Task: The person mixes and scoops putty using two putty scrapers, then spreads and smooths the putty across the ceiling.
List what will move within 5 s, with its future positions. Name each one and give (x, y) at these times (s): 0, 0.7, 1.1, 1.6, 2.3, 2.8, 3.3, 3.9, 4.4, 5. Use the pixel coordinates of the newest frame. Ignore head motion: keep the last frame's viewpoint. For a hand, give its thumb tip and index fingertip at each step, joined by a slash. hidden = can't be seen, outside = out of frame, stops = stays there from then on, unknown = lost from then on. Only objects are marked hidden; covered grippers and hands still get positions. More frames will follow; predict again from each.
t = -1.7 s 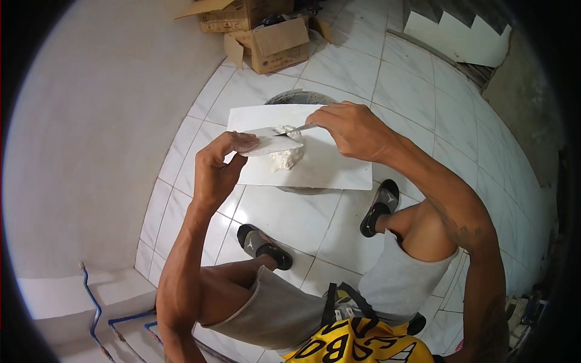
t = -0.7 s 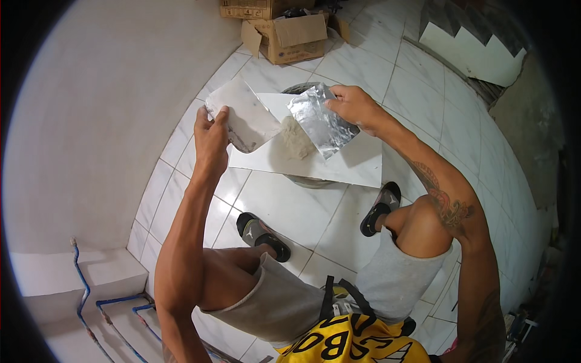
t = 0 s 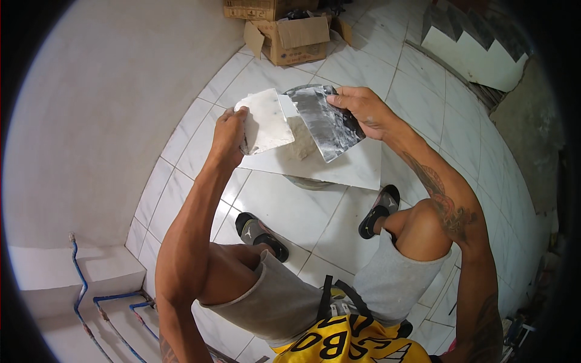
white putty-coated scraper: (265, 122) (275, 120) (268, 116) (265, 114) (268, 115) (279, 123) (295, 138) (288, 130) (274, 118) (280, 142)
dark metal scraper: (327, 122) (324, 128) (345, 136) (329, 78) (319, 118) (340, 91) (326, 103) (337, 136) (355, 122) (287, 112)
left hand: (243, 106)/(249, 111) (264, 104)/(273, 110) (254, 102)/(263, 106) (250, 98)/(260, 109) (253, 96)/(270, 107) (262, 102)/(275, 109) (282, 107)/(295, 119) (271, 106)/(281, 114) (257, 100)/(267, 107) (276, 105)/(292, 105)
right hand: (329, 98)/(323, 102) (316, 104)/(314, 113) (336, 113)/(334, 117) (341, 91)/(337, 82) (343, 128)/(319, 112) (353, 69)/(340, 74) (329, 85)/(324, 98) (337, 116)/(333, 127) (365, 106)/(356, 110) (332, 133)/(308, 104)

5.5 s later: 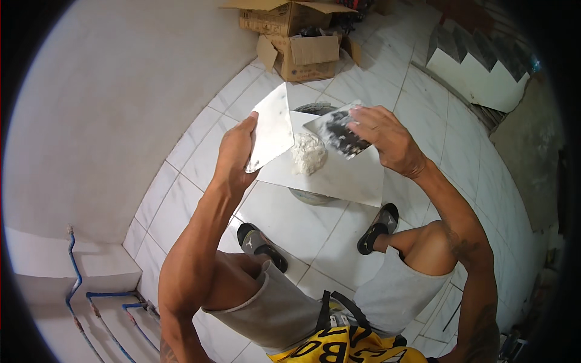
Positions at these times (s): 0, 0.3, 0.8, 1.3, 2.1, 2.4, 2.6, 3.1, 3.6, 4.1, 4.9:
white putty-coated scraper: (271, 130) (275, 130) (291, 136) (284, 144) (285, 137) (277, 130) (291, 131) (280, 113) (290, 110) (252, 108) (298, 131)
dark metal scraper: (340, 130) (347, 97) (361, 86) (320, 176) (333, 134) (358, 107) (346, 110) (347, 139) (328, 89) (314, 148) (331, 143)
left hand: (255, 109)/(270, 121) (254, 112)/(269, 118) (270, 119)/(283, 127) (283, 121)/(298, 132) (272, 117)/(286, 127) (255, 103)/(262, 110) (275, 102)/(280, 109) (259, 91)/(266, 96) (279, 82)/(273, 82) (230, 90)/(226, 94) (300, 129)/(288, 109)
right hand: (376, 137)/(354, 124) (364, 121)/(357, 110) (374, 103)/(367, 92) (336, 187)/(317, 169) (369, 143)/(338, 126) (374, 114)/(363, 112) (362, 92)/(346, 98) (347, 120)/(344, 132) (341, 97)/(334, 88) (341, 149)/(325, 146) (329, 132)/(329, 137)

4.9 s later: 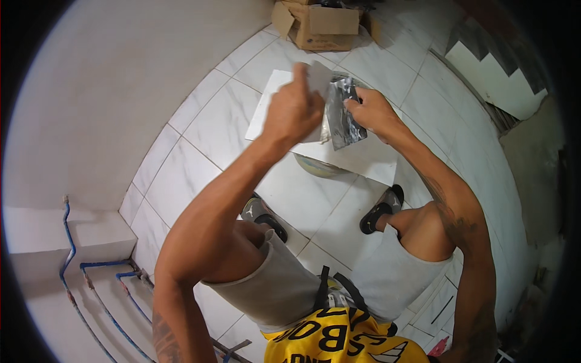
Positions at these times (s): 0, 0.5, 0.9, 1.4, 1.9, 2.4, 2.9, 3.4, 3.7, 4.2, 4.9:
white putty-coated scraper: (314, 95) (322, 71) (319, 88) (263, 65) (225, 88) (207, 100) (212, 96) (212, 95) (212, 98) (207, 104) (213, 110)
dark metal scraper: (346, 113) (376, 95) (365, 94) (337, 116) (331, 112) (327, 113) (323, 112) (327, 111) (327, 113) (346, 101) (308, 147)
left hand: (316, 93)/(304, 71) (316, 85)/(309, 60) (306, 93)/(307, 78) (255, 62)/(246, 51) (205, 74)/(204, 75) (193, 94)/(193, 93) (200, 92)/(198, 89) (200, 92)/(198, 88) (199, 93)/(198, 91) (188, 101)/(196, 104) (201, 97)/(194, 92)
right hand: (345, 101)/(345, 106) (382, 89)/(381, 91) (384, 94)/(386, 93) (353, 117)/(351, 113) (346, 114)/(345, 112) (341, 115)/(341, 111) (337, 114)/(338, 110) (341, 113)/(341, 110) (341, 114)/(342, 111) (355, 107)/(344, 101) (326, 165)/(321, 153)

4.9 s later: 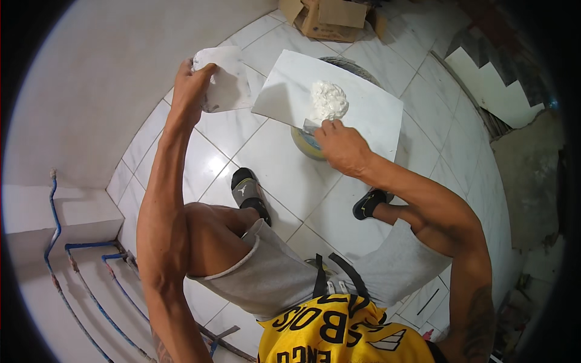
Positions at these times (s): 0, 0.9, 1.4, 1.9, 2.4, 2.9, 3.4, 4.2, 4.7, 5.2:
white putty-coated scraper: (223, 80) (239, 76) (246, 77) (274, 82) (283, 83) (291, 87) (303, 75) (290, 79) (293, 84) (316, 70)
dark metal scraper: (314, 128) (320, 120) (341, 97) (368, 127) (342, 116) (352, 94) (346, 88) (354, 111) (354, 98) (360, 82)
left hand: (214, 65)/(204, 61) (232, 62)/(219, 57) (240, 62)/(230, 58) (267, 62)/(259, 57) (276, 63)/(269, 58) (277, 69)/(273, 72) (285, 61)/(292, 69) (272, 60)/(276, 64) (276, 70)/(282, 73) (297, 56)/(305, 63)
right hand: (331, 147)/(327, 135) (338, 133)/(333, 126) (355, 102)/(348, 95) (376, 119)/(373, 116) (352, 113)/(349, 109) (365, 96)/(357, 91) (371, 112)/(356, 91) (359, 101)/(354, 103) (365, 94)/(356, 92) (383, 107)/(372, 88)

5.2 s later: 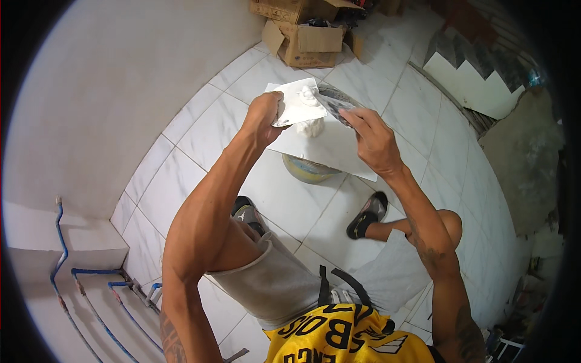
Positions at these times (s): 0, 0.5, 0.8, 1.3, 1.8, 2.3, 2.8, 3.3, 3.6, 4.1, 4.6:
white putty-coated scraper: (298, 102) (286, 105) (289, 105) (226, 4) hidden hidden hidden hidden hidden hidden hidden
dark metal scraper: (336, 108) (369, 126) (367, 135) (372, 48) hidden hidden hidden hidden hidden hidden hidden
left hand: (281, 91)/(288, 96) (270, 88)/(274, 91) (273, 86)/(273, 90) outside/(199, 10) unknown
right hand: (359, 126)/(346, 112) (382, 129)/(378, 128) (382, 128)/(373, 126) (390, 33)/(371, 43) unknown

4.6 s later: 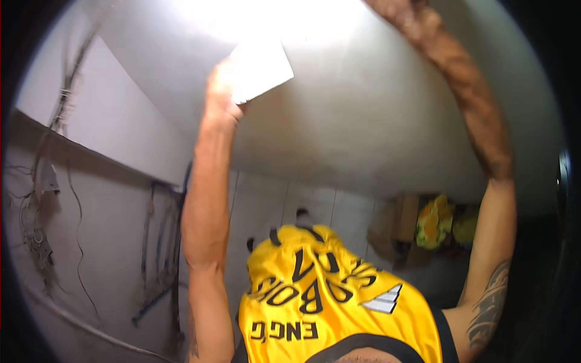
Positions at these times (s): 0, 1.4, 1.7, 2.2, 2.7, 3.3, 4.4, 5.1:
white putty-coated scraper: (260, 71) (224, 163) (229, 195) (216, 203) (224, 189) (236, 181) (235, 183) (243, 180)
dark metal scraper: hidden (311, 175) (301, 180) (302, 170) (316, 162) outside (366, 71) (347, 71)
left hand: (236, 65)/(246, 59) (207, 152)/(215, 143) (211, 181)/(215, 174) (195, 191)/(202, 189) (205, 178)/(212, 168) (218, 171)/(226, 159) (216, 169)/(224, 155) (225, 168)/(232, 154)
right hand: outside (316, 177)/(317, 170) (303, 180)/(304, 177) (304, 172)/(305, 168) (322, 167)/(321, 159) (432, 19)/outside (359, 76)/(361, 62) (338, 87)/(334, 69)

